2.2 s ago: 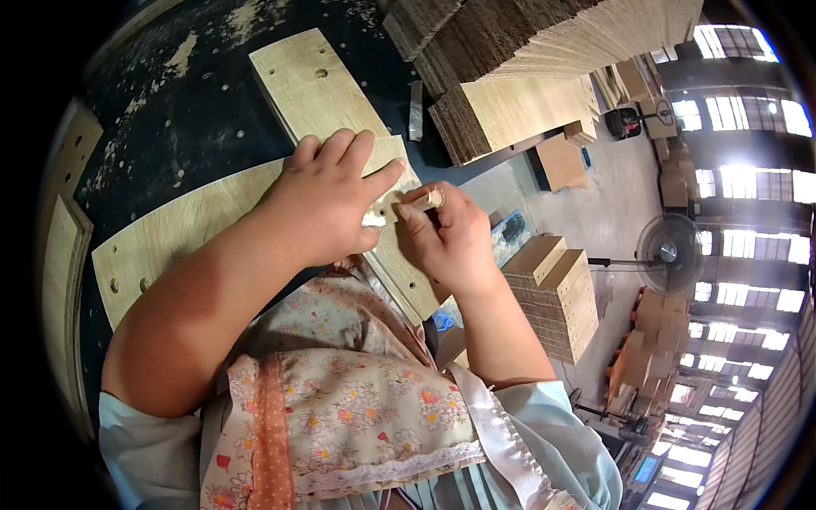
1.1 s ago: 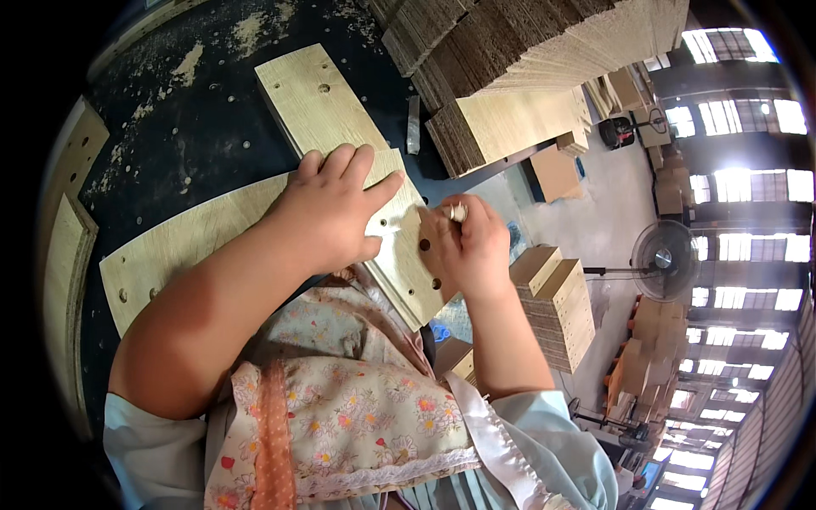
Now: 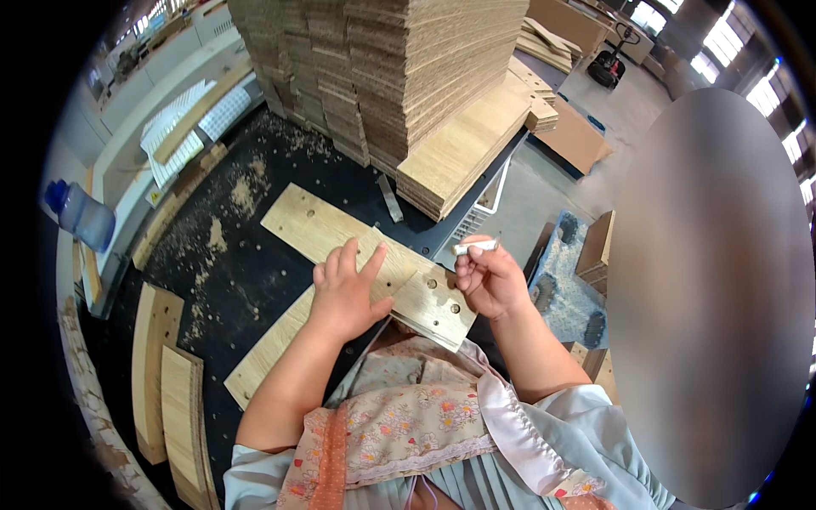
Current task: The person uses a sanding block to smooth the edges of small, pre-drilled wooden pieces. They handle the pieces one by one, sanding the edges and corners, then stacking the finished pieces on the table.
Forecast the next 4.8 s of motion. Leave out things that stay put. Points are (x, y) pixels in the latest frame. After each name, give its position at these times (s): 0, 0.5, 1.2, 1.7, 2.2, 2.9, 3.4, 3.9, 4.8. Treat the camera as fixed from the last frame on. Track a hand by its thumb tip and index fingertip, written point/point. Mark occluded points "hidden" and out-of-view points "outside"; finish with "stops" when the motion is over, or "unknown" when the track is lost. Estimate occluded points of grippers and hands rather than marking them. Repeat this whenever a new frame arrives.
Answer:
small white stick-shaped tool: (476, 246) (383, 293) (179, 264) (128, 195) stops
pre-drilled light wooden board: (303, 316) (290, 343) (304, 343) (315, 329) (301, 336) stops
bunch of pre-drilled wooden boards: (179, 204) (179, 204) (179, 204) (179, 204) (182, 197) (193, 202) (204, 193) (198, 191) (245, 192)
left hand: (386, 302)/(381, 247) (401, 316)/(388, 265) (195, 257)/(203, 247) (133, 207)/(129, 205) (148, 252)/(150, 246) (173, 256)/(165, 252) (198, 223)/(178, 211) (213, 240)/(189, 230) (255, 248)/(221, 221)
right hand: (476, 246)/(468, 241) (416, 281)/(407, 274) (350, 344)/(318, 317) (357, 337)/(332, 329) (355, 331)/(333, 324) (351, 337)/(332, 327) (346, 335)/(322, 326) (344, 341)/(321, 328) (346, 343)/(312, 321)

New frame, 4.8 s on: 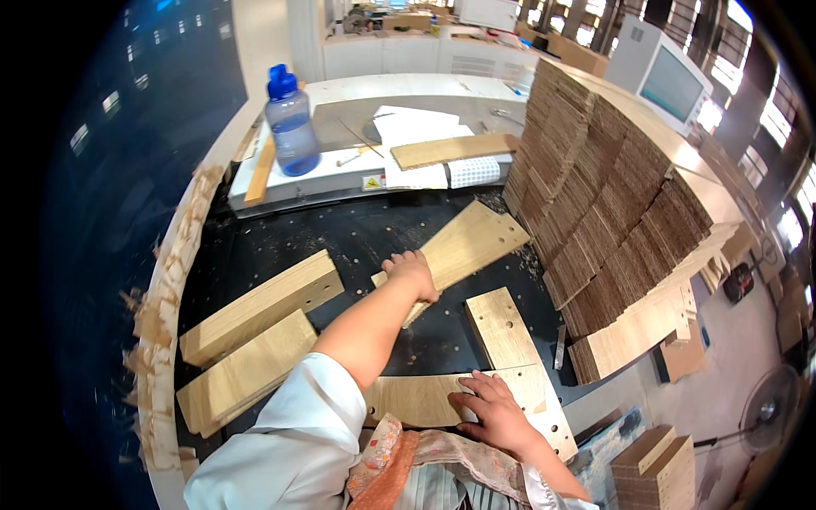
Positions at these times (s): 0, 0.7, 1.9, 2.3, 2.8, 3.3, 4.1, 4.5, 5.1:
pre-drilled light wooden board: (440, 398) (409, 397) (435, 399) (434, 401) (437, 397) (434, 395) (435, 393) (440, 390) (440, 398)
bunch of pre-drilled wooden boards: (455, 252) (454, 281) stops
small stack of plain wooden boards: (249, 370) (255, 363) (303, 234) (283, 228) (280, 224) (279, 222) (288, 220) stops
left hand: (432, 300)/(415, 253) (253, 403)/(235, 345) (286, 261)/(292, 220) (284, 245)/(281, 252) (283, 219)/(277, 221) (273, 210)/(270, 213) (257, 204)/(264, 206) (236, 197)/(253, 194) (235, 193)/(255, 194)

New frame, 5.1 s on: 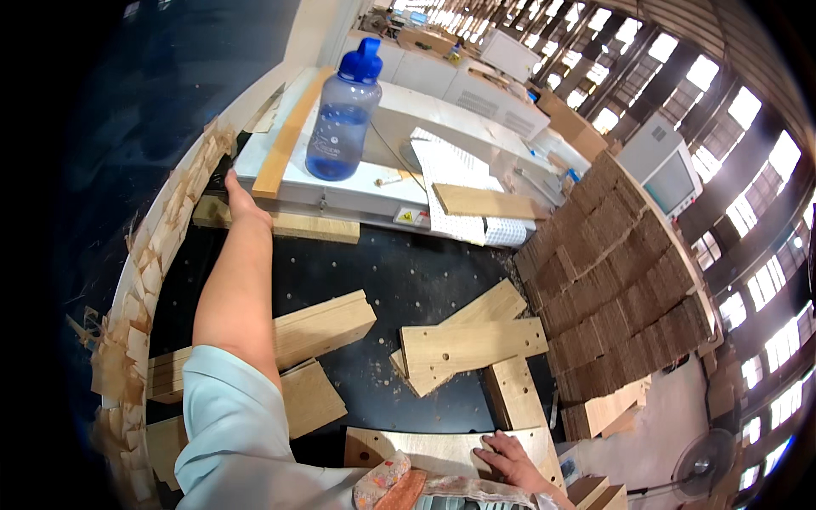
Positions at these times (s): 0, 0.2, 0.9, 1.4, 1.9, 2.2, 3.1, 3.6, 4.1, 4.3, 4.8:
pre-drilled light wooden board: (446, 451) (441, 448) (459, 441) (485, 452) (495, 453) (478, 453) (474, 451) (473, 451) (470, 451) stops
small stack of plain wooden boards: (281, 223) (278, 220) (255, 228) (255, 228) (255, 228) (255, 228) hidden hidden hidden hidden hidden
left hand: (232, 169)/(250, 177) (230, 169)/(248, 176) (432, 474)/(461, 419) (464, 483)/(490, 437) (479, 486)/(512, 446) (527, 472)/(550, 443) stops
right hand: (481, 478)/(477, 452) (477, 480)/(470, 449) (514, 502)/(518, 485) (556, 458)/(563, 458) (551, 454)/(559, 455) (555, 453)/(563, 453) (554, 459)/(556, 453) (552, 465)/(554, 459) (560, 459)/(565, 457) (553, 462)/(555, 457) (554, 468)/(557, 462)

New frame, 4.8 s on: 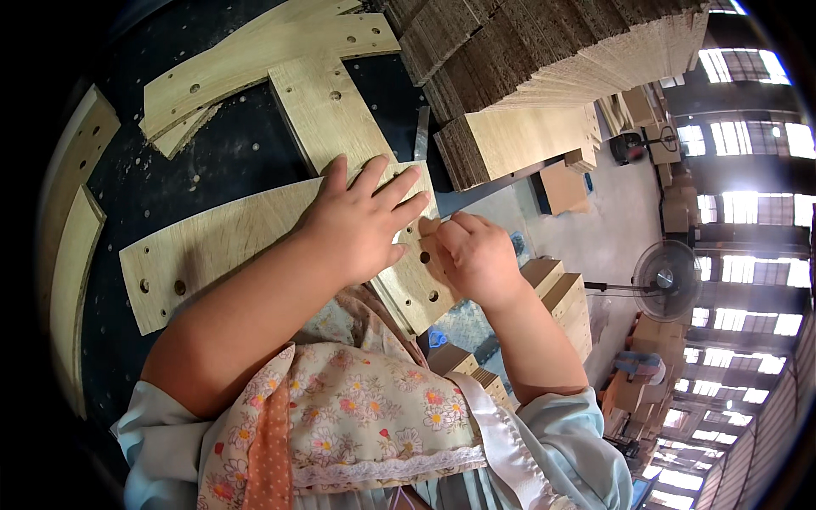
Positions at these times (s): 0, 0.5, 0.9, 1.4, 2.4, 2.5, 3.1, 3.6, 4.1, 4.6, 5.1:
small thin sanding piece: (436, 229) (443, 219) (436, 220) (409, 237) (422, 244) (448, 216) (436, 230) (442, 221) (432, 223) (432, 246) (433, 229)
right hand: (440, 244)/(439, 232) (446, 229)/(445, 216) (440, 235)/(441, 225) (427, 253)/(429, 245) (433, 244)/(442, 244) (443, 226)/(454, 228) (446, 239)/(444, 235) (451, 234)/(449, 228) (447, 236)/(444, 230) (445, 252)/(438, 240) (440, 243)/(436, 232)

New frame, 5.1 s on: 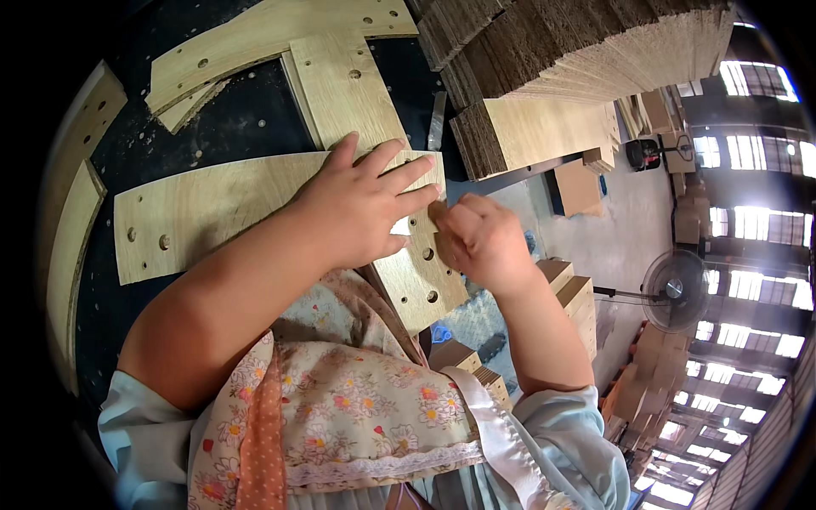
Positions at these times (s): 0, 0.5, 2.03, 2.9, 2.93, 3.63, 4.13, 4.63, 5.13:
pre-drilled light wooden board: (272, 195) (273, 193) (269, 200) (260, 209) (259, 209) (264, 207) (254, 211) (244, 210) (246, 213)
small thin sanding piece: (444, 218) (442, 221) (411, 276) (418, 230) (419, 232) (450, 239) (418, 222) (397, 256) (415, 222)
left hand: (397, 238)/(433, 188) (397, 238)/(432, 190) (355, 254)/(397, 200) (349, 266)/(397, 214) (349, 266)/(398, 214) (346, 266)/(396, 214) (353, 269)/(398, 214) (370, 264)/(413, 213) (376, 264)/(413, 213)
right hand: (450, 234)/(446, 221) (448, 238)/(445, 226) (415, 269)/(405, 266) (429, 244)/(429, 237) (427, 245)/(427, 239) (416, 238)/(424, 237) (429, 235)/(428, 226) (415, 265)/(411, 259) (425, 234)/(429, 231)

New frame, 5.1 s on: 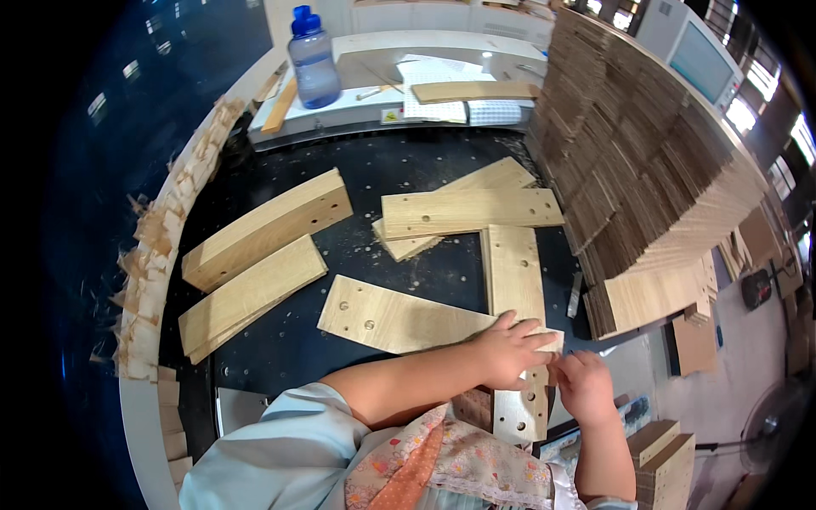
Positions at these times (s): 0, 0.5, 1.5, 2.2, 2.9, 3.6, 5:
pre-drilled light wooden board: (436, 331) (449, 333) (460, 334) (454, 332) (441, 330) (423, 327) (460, 341)
small thin sanding piece: (552, 362) (576, 382) (552, 386) (555, 397) (565, 400) (530, 378) (500, 400)
left hand: (519, 388)/(551, 358) (516, 383)/(549, 354) (501, 378)/(540, 348) (512, 382)/(547, 351) (521, 371)/(549, 335) (513, 384)/(529, 340) (483, 390)/(494, 395)
right hand: (558, 371)/(561, 369) (578, 379)/(579, 382) (553, 384)/(553, 384) (566, 403)/(561, 400) (582, 387)/(578, 390) (545, 374)/(541, 375) (535, 390)/(523, 416)

